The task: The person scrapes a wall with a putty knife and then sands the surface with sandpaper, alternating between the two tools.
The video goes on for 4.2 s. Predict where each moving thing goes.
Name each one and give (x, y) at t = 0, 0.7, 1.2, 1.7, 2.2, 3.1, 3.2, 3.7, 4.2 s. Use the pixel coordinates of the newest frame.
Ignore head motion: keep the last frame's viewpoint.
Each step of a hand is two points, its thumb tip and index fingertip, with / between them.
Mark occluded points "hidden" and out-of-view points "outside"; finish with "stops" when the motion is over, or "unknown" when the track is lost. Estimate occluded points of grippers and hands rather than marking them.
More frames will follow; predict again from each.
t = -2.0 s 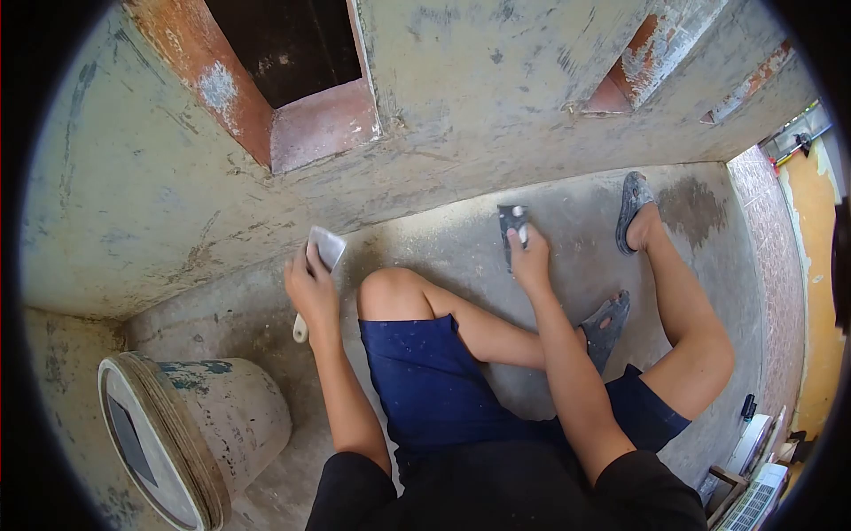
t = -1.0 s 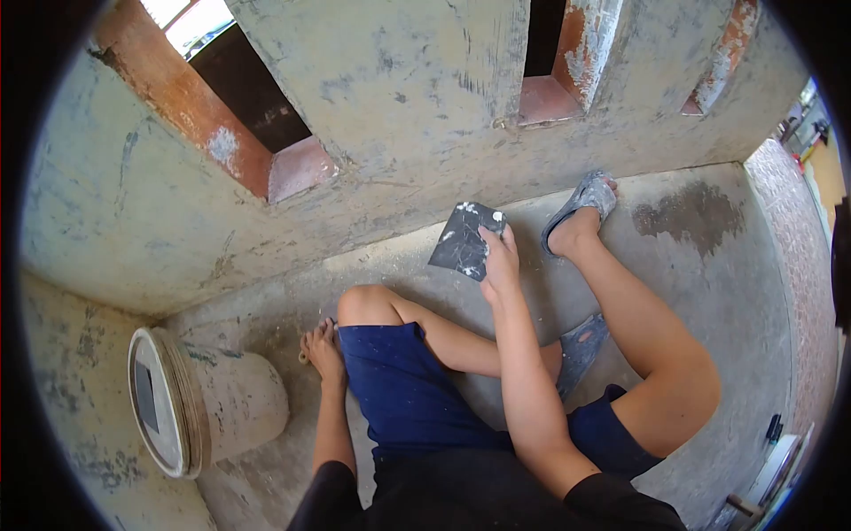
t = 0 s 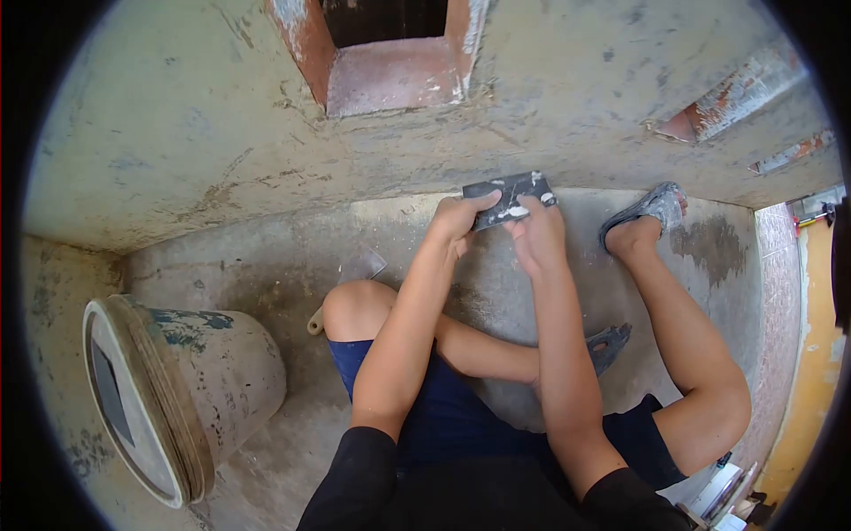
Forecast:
dark sandpaper sheet with white patches: (509, 199) (428, 168) (436, 172) (456, 176) (483, 174) (430, 167) (471, 166) (404, 166) (467, 162)
left hand: (498, 195)/(494, 197) (400, 171)/(406, 165) (413, 171)/(415, 167) (437, 176)/(436, 168) (461, 175)/(456, 168) (404, 170)/(403, 162) (445, 166)/(445, 160) (368, 175)/(372, 165) (436, 164)/(435, 155)
right hand: (522, 198)/(521, 182) (442, 159)/(443, 183) (454, 164)/(453, 182) (477, 165)/(471, 175) (500, 164)/(490, 175) (453, 157)/(448, 173) (494, 156)/(487, 170) (424, 155)/(419, 171) (487, 150)/(478, 164)

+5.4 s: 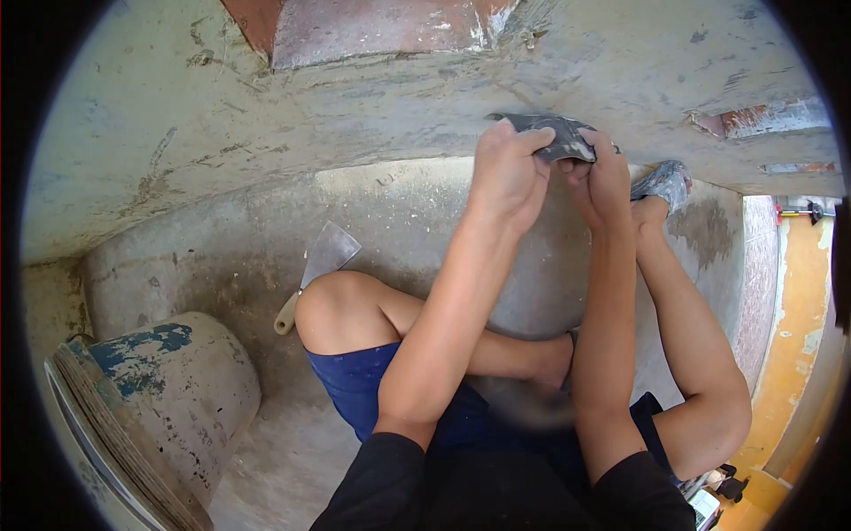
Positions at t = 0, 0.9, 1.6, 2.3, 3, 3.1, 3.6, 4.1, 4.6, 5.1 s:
dark sandpaper sheet with white patches: (555, 137) (505, 121) (502, 122) (509, 117) (497, 104) (380, 108) (549, 108) (526, 133) (400, 150) (451, 185)
left hand: (533, 128)/(531, 122) (461, 120)/(457, 107) (463, 128)/(458, 108) (473, 118)/(465, 96) (447, 112)/(440, 81) (325, 131)/(327, 102) (518, 110)/(509, 82) (501, 133)/(495, 109) (360, 157)/(367, 146) (415, 178)/(425, 168)
right hand: (580, 125)/(562, 133) (534, 103)/(518, 114) (536, 101)/(515, 115) (539, 95)/(525, 104) (537, 81)/(519, 100) (436, 76)/(431, 106) (584, 87)/(568, 96) (551, 114)/(531, 119) (420, 128)/(407, 151) (492, 187)/(476, 194)

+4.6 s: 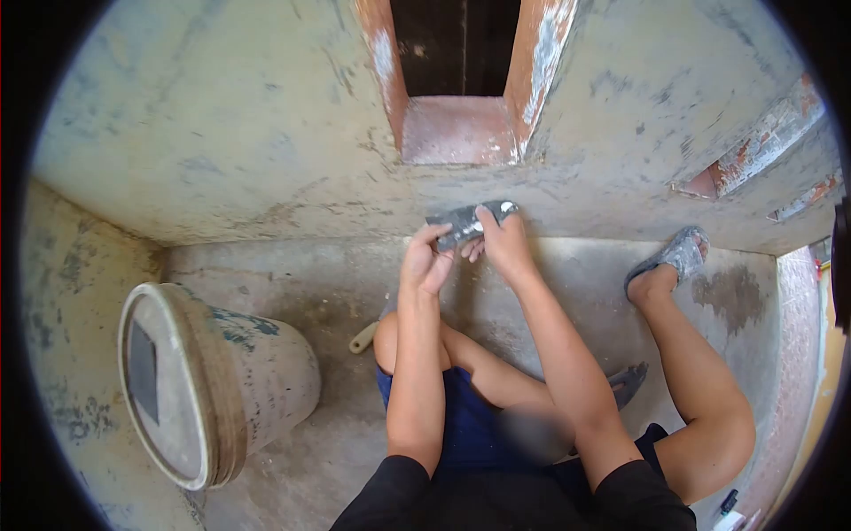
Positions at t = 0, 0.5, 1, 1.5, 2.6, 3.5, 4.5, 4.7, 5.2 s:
dark sandpaper sheet with white patches: (468, 223) (499, 249) (502, 248) (440, 230) (444, 229) (490, 232) (448, 233) (505, 241) (477, 235)
left hand: (442, 225)/(447, 218) (476, 244)/(484, 238) (482, 235)/(483, 230) (429, 229)/(424, 221) (434, 227)/(426, 213) (477, 228)/(468, 212) (437, 233)/(426, 219) (488, 237)/(483, 223) (463, 235)/(455, 225)
right hand: (481, 209)/(472, 224) (523, 248)/(514, 255) (524, 243)/(516, 242) (465, 221)/(458, 221) (475, 225)/(472, 220) (513, 232)/(511, 226) (478, 230)/(478, 223) (525, 240)/(524, 233) (502, 235)/(502, 227)

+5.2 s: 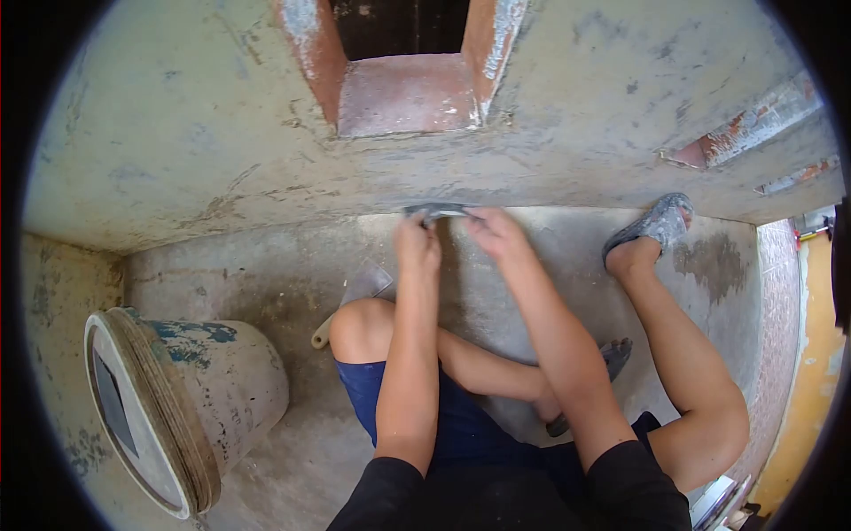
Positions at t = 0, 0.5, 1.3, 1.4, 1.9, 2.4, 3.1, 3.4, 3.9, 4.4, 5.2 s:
dark sandpaper sheet with white patches: (439, 210) (420, 212) (459, 216) (454, 216) (451, 215) (452, 214) (411, 202) (447, 197) (435, 192) (387, 192) (483, 198)
left hand: (423, 211)/(414, 200) (397, 212)/(394, 205) (440, 215)/(431, 199) (432, 215)/(423, 198) (429, 215)/(421, 201) (429, 213)/(420, 196) (396, 206)/(379, 190) (429, 197)/(413, 182) (417, 196)/(397, 177) (375, 198)/(348, 180) (465, 195)/(429, 185)
right hand: (467, 207)/(466, 198) (445, 207)/(446, 196) (485, 218)/(484, 210) (475, 218)/(475, 209) (478, 214)/(476, 207) (477, 215)/(474, 205) (453, 200)/(446, 194) (484, 197)/(477, 192) (479, 194)/(472, 189) (437, 191)/(434, 185) (516, 203)/(511, 200)

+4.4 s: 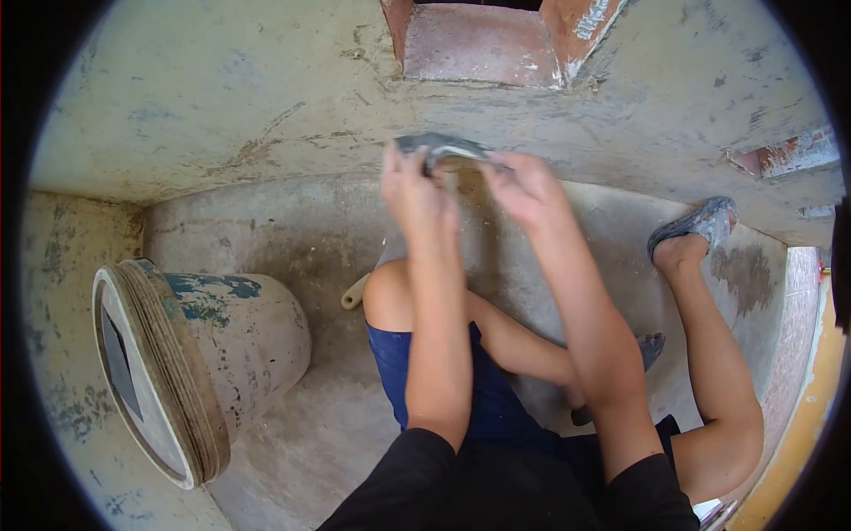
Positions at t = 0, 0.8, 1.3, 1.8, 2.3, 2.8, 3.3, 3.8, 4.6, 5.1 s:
dark sandpaper sheet with white patches: (445, 147) (545, 166) (501, 155) (519, 221) (629, 225) (599, 180) (607, 183) (580, 228) (654, 250) (684, 215)
left hand: (434, 151)/(403, 130) (530, 161)/(491, 145) (485, 159)/(445, 146) (499, 216)/(504, 190) (487, 189)/(469, 175) (471, 176)/(470, 167) (477, 185)/(479, 173) (564, 222)/(548, 211) (720, 180)/(749, 172) (713, 154)/(742, 144)
right hand: (500, 153)/(496, 146) (576, 178)/(571, 173) (545, 166)/(540, 160) (565, 211)/(534, 199) (633, 219)/(629, 212) (588, 178)/(616, 170) (604, 180)/(614, 170) (597, 236)/(587, 217) (669, 247)/(660, 233) (701, 223)/(685, 217)

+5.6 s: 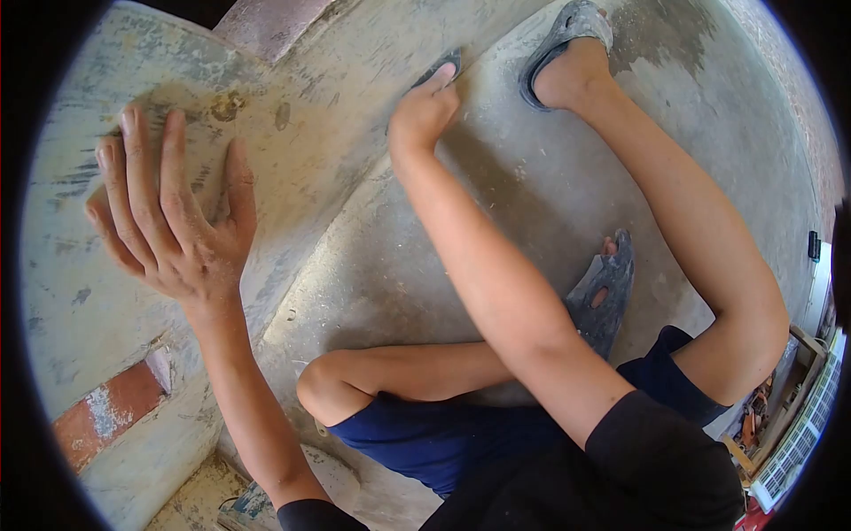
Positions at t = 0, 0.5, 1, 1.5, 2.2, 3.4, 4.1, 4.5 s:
dark sandpaper sheet with white patches: (432, 77) (396, 135) (413, 137) (408, 146) (403, 159) (449, 59) (418, 93) (390, 116)
left hand: (234, 138)/(174, 115) (227, 143)/(174, 113) (219, 155)/(172, 112) (220, 154)/(172, 116) (220, 153)/(172, 113) (264, 219)/(179, 253) (307, 208)/(205, 240) (308, 202)/(206, 236)
right hand: (434, 78)/(422, 87) (390, 126)/(393, 124) (417, 134)/(420, 101) (403, 142)/(403, 129) (404, 136)/(400, 126) (429, 75)/(454, 50) (394, 123)/(424, 87) (384, 130)/(408, 97)

